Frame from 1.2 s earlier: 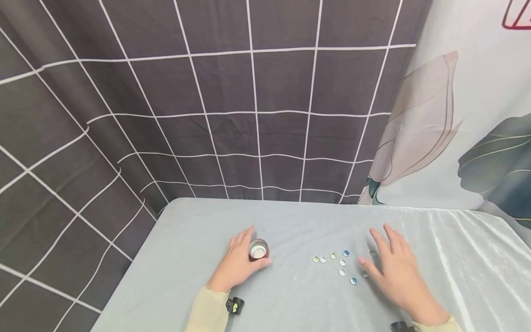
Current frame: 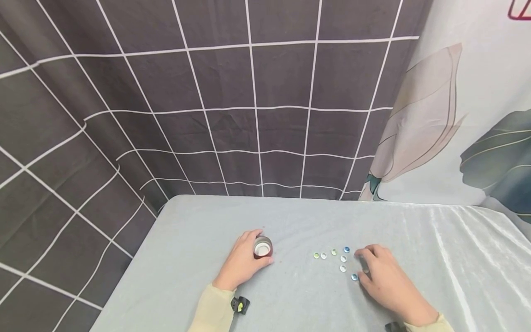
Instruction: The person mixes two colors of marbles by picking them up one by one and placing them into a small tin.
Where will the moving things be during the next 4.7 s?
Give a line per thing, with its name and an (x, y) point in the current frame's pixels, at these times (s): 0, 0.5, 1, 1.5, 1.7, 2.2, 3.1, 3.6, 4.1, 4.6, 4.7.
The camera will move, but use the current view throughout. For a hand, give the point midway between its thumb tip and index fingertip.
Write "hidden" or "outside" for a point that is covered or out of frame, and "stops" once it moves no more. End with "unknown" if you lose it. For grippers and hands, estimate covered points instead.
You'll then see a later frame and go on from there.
small round dark red tin: (263, 247) (266, 248) (272, 248) (283, 249) (288, 251) (293, 253) stops
clear flat glass marble: (366, 270) (366, 270) (366, 270) (365, 270) (364, 270) (364, 266) (357, 256) (346, 247) (333, 242) (322, 241) (320, 241)
left hand: (270, 245) (273, 246) (276, 248) (290, 251) (295, 253) (300, 256) stops
right hand: (362, 265) (368, 272) (370, 274) (371, 274) (369, 273) (369, 270) (362, 258) (352, 248) (337, 245) (326, 243) (324, 244)

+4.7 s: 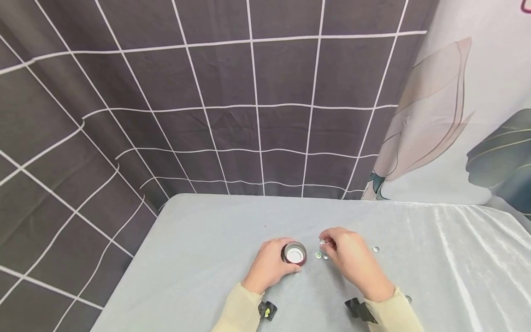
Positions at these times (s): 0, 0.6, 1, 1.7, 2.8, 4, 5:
clear flat glass marble: (322, 242) (312, 245) (305, 249) (297, 254) (294, 257) (294, 256) hidden
right hand: (326, 244) (316, 248) (308, 251) (300, 257) (298, 258) (301, 257) (329, 253)

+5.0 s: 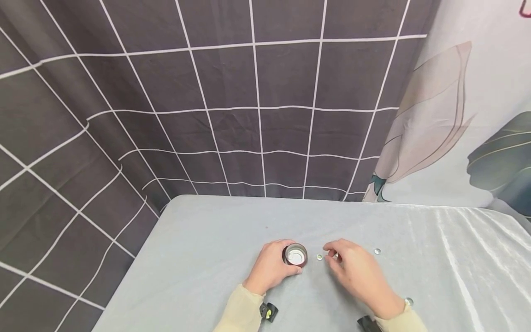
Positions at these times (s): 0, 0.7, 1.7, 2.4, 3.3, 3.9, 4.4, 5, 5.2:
clear flat glass marble: (410, 302) (410, 302) (410, 302) (410, 302) (410, 302) (407, 301) (409, 300) (402, 293) (400, 290)
right hand: (330, 254) (362, 265) (396, 290) (406, 301) (409, 305) (411, 305) (412, 304) (408, 297) (405, 294)

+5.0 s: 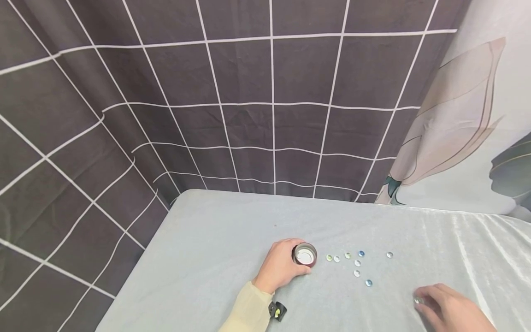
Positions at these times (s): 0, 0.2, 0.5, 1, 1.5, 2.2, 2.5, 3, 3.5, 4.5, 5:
clear flat glass marble: (417, 300) (414, 297) (411, 291) (401, 281) (390, 270) (372, 260) (365, 257) (350, 252) (339, 250) (322, 253) (314, 254)
right hand: (422, 304) (419, 300) (415, 295) (406, 288) (392, 275) (374, 263) (366, 260) (354, 255) (341, 253) (324, 256) (317, 258)

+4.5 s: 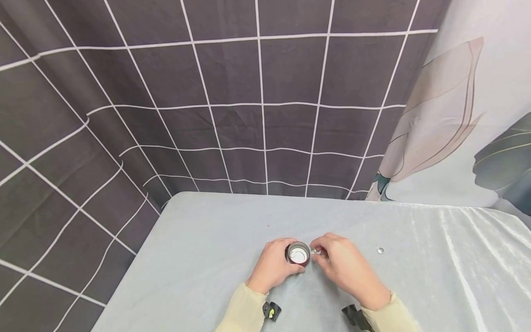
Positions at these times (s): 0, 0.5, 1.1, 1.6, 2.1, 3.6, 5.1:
clear flat glass marble: (314, 252) (307, 253) (302, 253) (298, 255) (298, 255) (297, 256) hidden
right hand: (316, 255) (310, 256) (304, 255) (301, 257) (300, 257) (302, 258) (329, 244)

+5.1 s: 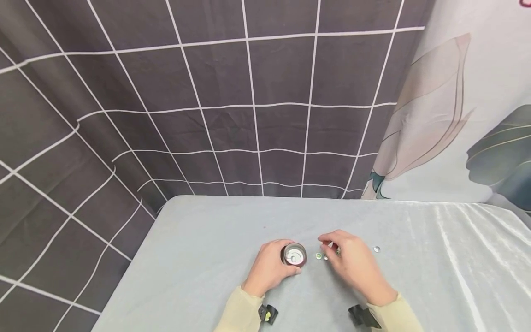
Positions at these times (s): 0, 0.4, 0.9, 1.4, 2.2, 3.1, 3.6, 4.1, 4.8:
right hand: (324, 244) (340, 239) (350, 238) (360, 239) (374, 244) (379, 254) stops

